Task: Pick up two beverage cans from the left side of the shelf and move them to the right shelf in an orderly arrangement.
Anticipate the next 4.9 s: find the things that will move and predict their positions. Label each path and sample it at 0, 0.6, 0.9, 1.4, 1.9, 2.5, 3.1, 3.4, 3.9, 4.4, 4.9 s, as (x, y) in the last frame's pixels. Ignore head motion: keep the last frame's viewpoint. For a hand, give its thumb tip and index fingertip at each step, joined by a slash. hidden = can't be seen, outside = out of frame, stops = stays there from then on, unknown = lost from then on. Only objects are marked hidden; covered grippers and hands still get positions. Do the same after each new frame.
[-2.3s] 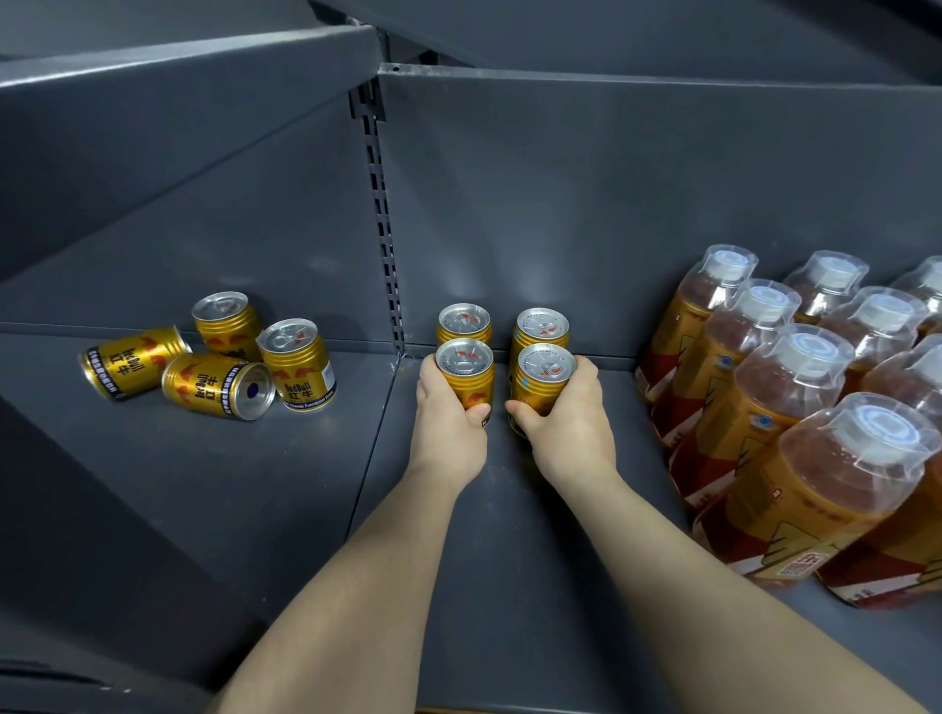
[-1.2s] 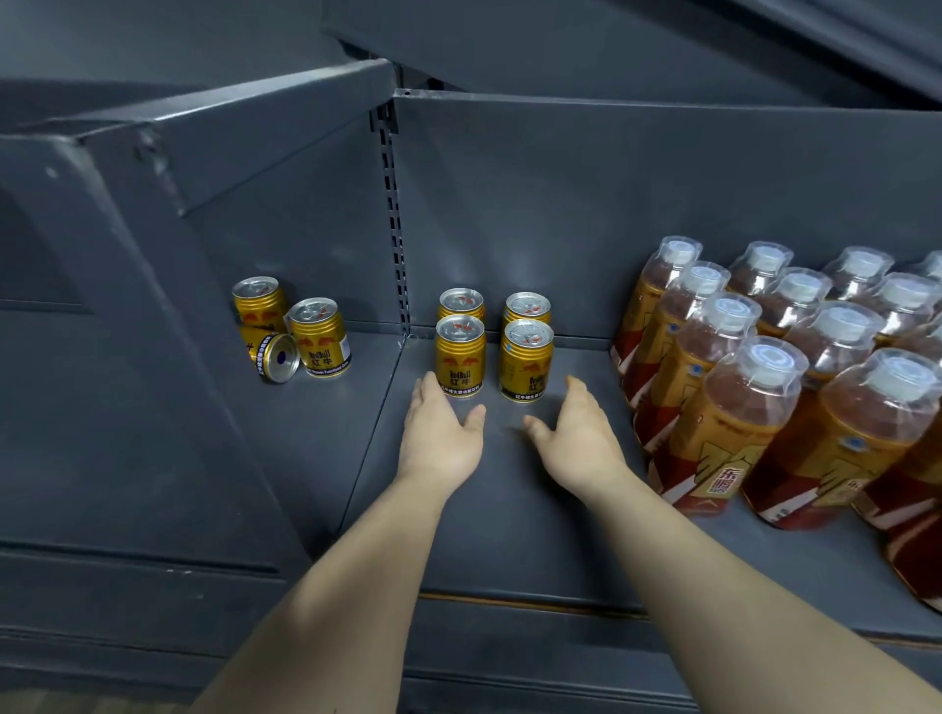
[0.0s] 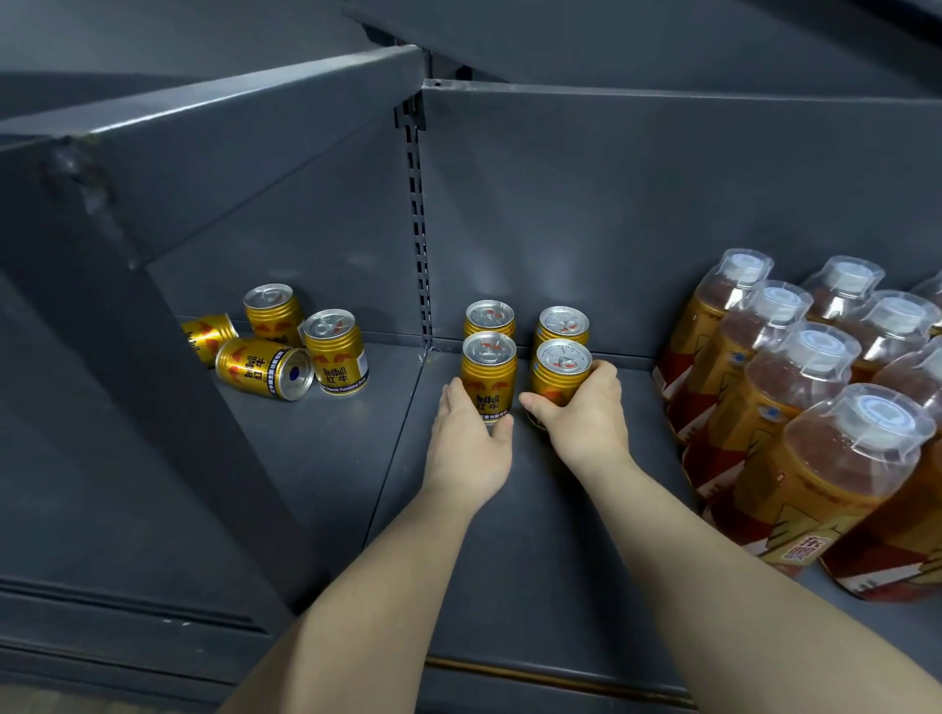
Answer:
left hand: (506, 412)/(456, 371) (540, 478)/(496, 413) (551, 542)/(511, 460) outside/(485, 618) outside outside outside (62, 488)/(69, 421) (153, 375)/(149, 328) (217, 353)/(208, 302) (210, 347)/(191, 302)
right hand: (520, 394)/(586, 364) (570, 470)/(610, 421) (575, 519)/(607, 459) outside/(608, 625) outside outside (38, 601)/(129, 509) (125, 501)/(191, 431) (207, 398)/(235, 333) (244, 388)/(259, 325) (233, 381)/(254, 328)

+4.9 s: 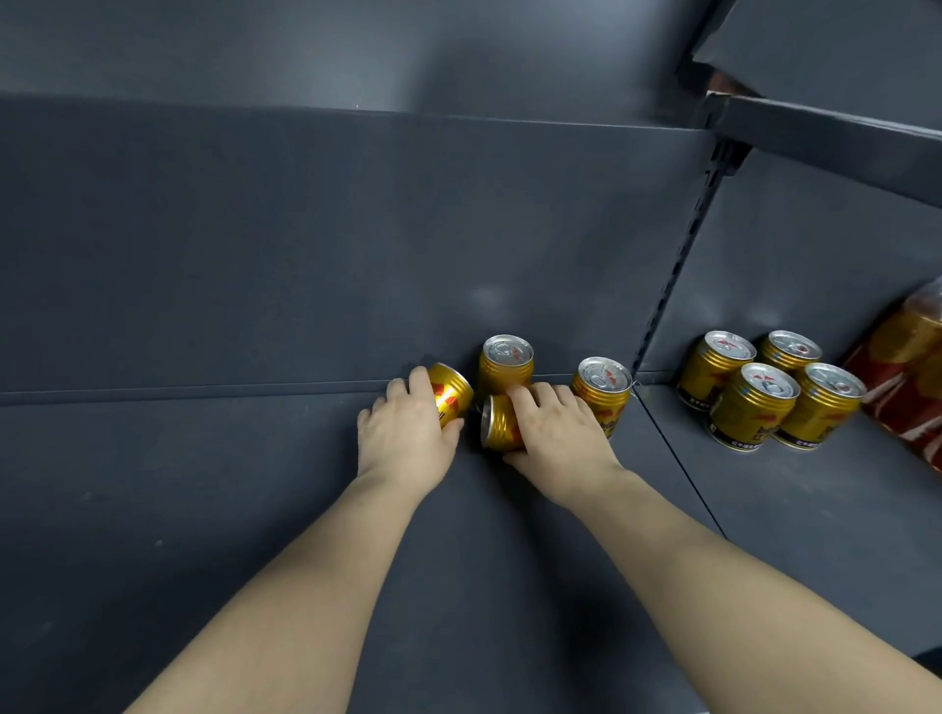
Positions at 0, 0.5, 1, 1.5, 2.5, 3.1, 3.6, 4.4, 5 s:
gold Red Bull can: (445, 396) (441, 408) (437, 430) (435, 430) outside outside outside outside (819, 463)
gold Red Bull can: (508, 423) (511, 413) (526, 431) (526, 430) (608, 699) outside outside outside (893, 461)
left hand: (460, 416)/(418, 366) (465, 424)/(410, 375) (468, 448)/(408, 396) (470, 448)/(409, 400) outside/(423, 643) outside outside outside/(900, 484) (853, 473)/(775, 424)
right hand: (501, 450)/(506, 387) (491, 434)/(529, 374) (495, 442)/(541, 394) (496, 447)/(539, 398) outside/(625, 609) outside outside outside (887, 475)/(889, 418)

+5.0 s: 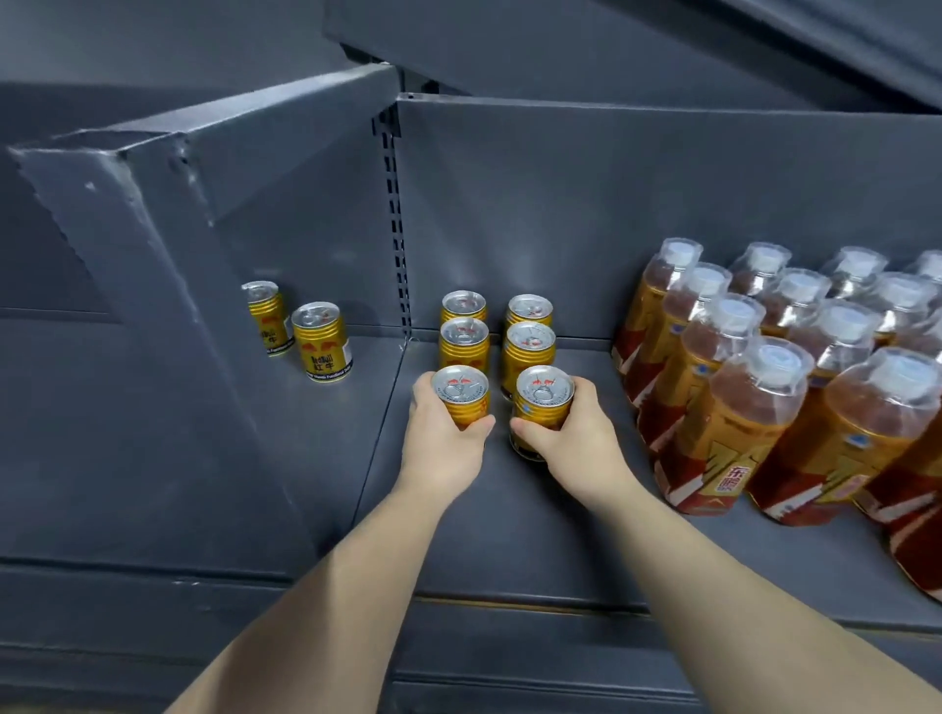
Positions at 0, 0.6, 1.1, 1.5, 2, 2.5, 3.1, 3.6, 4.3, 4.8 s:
gold Red Bull can: (540, 409) (541, 406) (533, 394) (532, 394) stops
left hand: (492, 415)/(437, 367) (483, 434)/(428, 376) (482, 415)/(429, 368) (482, 416)/(427, 368) (481, 424)/(421, 375) (456, 433)/(407, 385) (473, 411)/(429, 367) (483, 420)/(419, 371) (511, 578)/(465, 493) outside/(323, 697)
right hand: (511, 418)/(557, 372) (512, 425)/(559, 375) (501, 409)/(555, 367) (499, 410)/(555, 370) (510, 428)/(579, 374) (516, 440)/(554, 399) (500, 413)/(549, 375) (508, 432)/(576, 380) (545, 577)/(583, 512) outside/(472, 704)

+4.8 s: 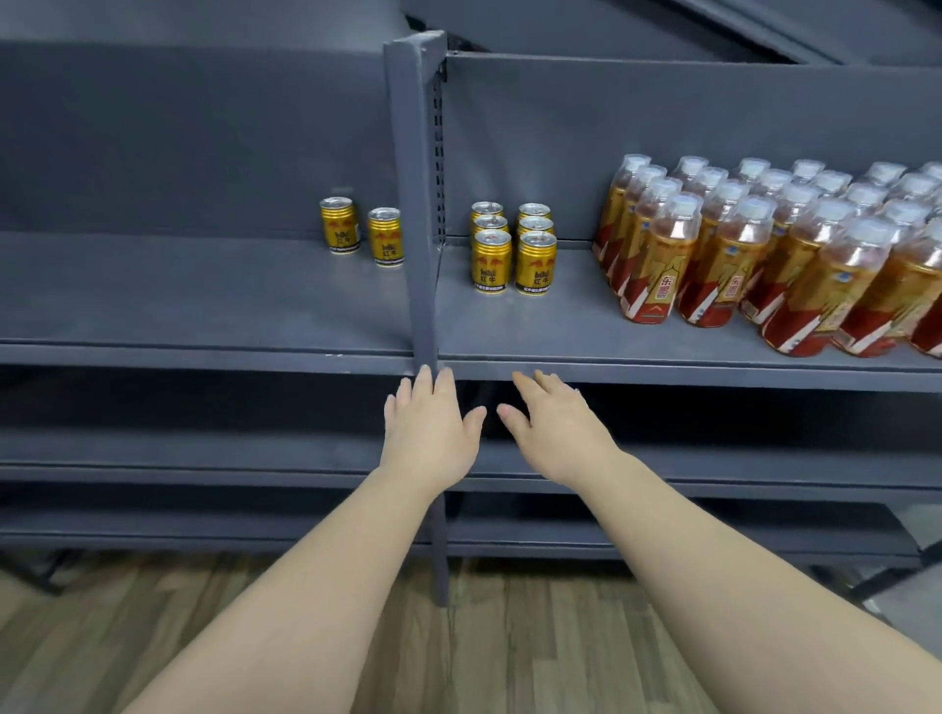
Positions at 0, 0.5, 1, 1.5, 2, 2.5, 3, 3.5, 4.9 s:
gold Red Bull can: (340, 225) (340, 225) (340, 225) (340, 225) (340, 225) (343, 223) (344, 226) (305, 246) (403, 387)
gold Red Bull can: (387, 237) (387, 237) (387, 237) (387, 237) (387, 237) (391, 236) (383, 238) (356, 253) (471, 399)
left hand: (475, 402)/(442, 368) (303, 382)/(274, 347) (264, 320)/(245, 295) (297, 270)/(278, 248) (324, 242)/(303, 220) (350, 232)/(321, 209) (352, 231)/(331, 213) (312, 252)/(289, 232) (414, 404)/(396, 354)
right hand: (503, 404)/(520, 371) (315, 389)/(338, 352) (297, 312)/(328, 289) (337, 271)/(371, 253) (361, 244)/(410, 231) (371, 240)/(408, 225) (365, 240)/(402, 224) (333, 253)/(372, 233) (439, 400)/(497, 365)

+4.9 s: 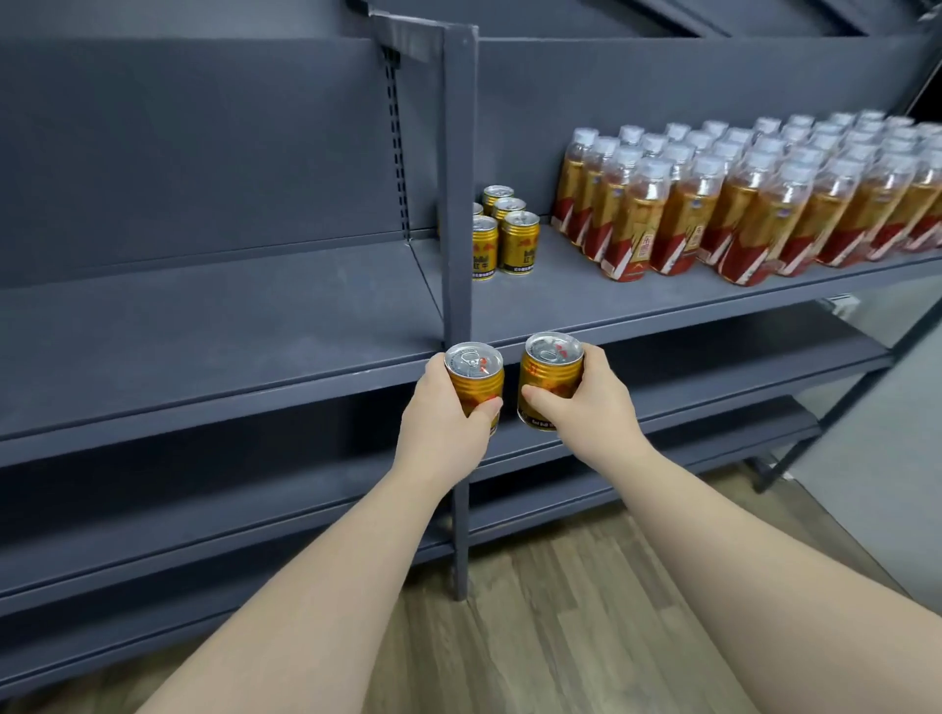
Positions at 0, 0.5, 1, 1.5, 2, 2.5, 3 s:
gold Red Bull can: (474, 384) (558, 317) (526, 275) (501, 263) (500, 263) stops
gold Red Bull can: (549, 378) (621, 314) (591, 275) (545, 261) (541, 262) (537, 257) (535, 257)
left hand: (498, 397)/(457, 354) (578, 324)/(533, 291) (543, 283)/(502, 257) (516, 271)/(476, 245) (520, 274)/(466, 246) (511, 272)/(468, 242) (509, 273)/(467, 242)
right hand: (523, 387)/(562, 342) (604, 319)/(627, 285) (573, 281)/(596, 252) (529, 267)/(551, 240) (529, 278)/(546, 241) stops

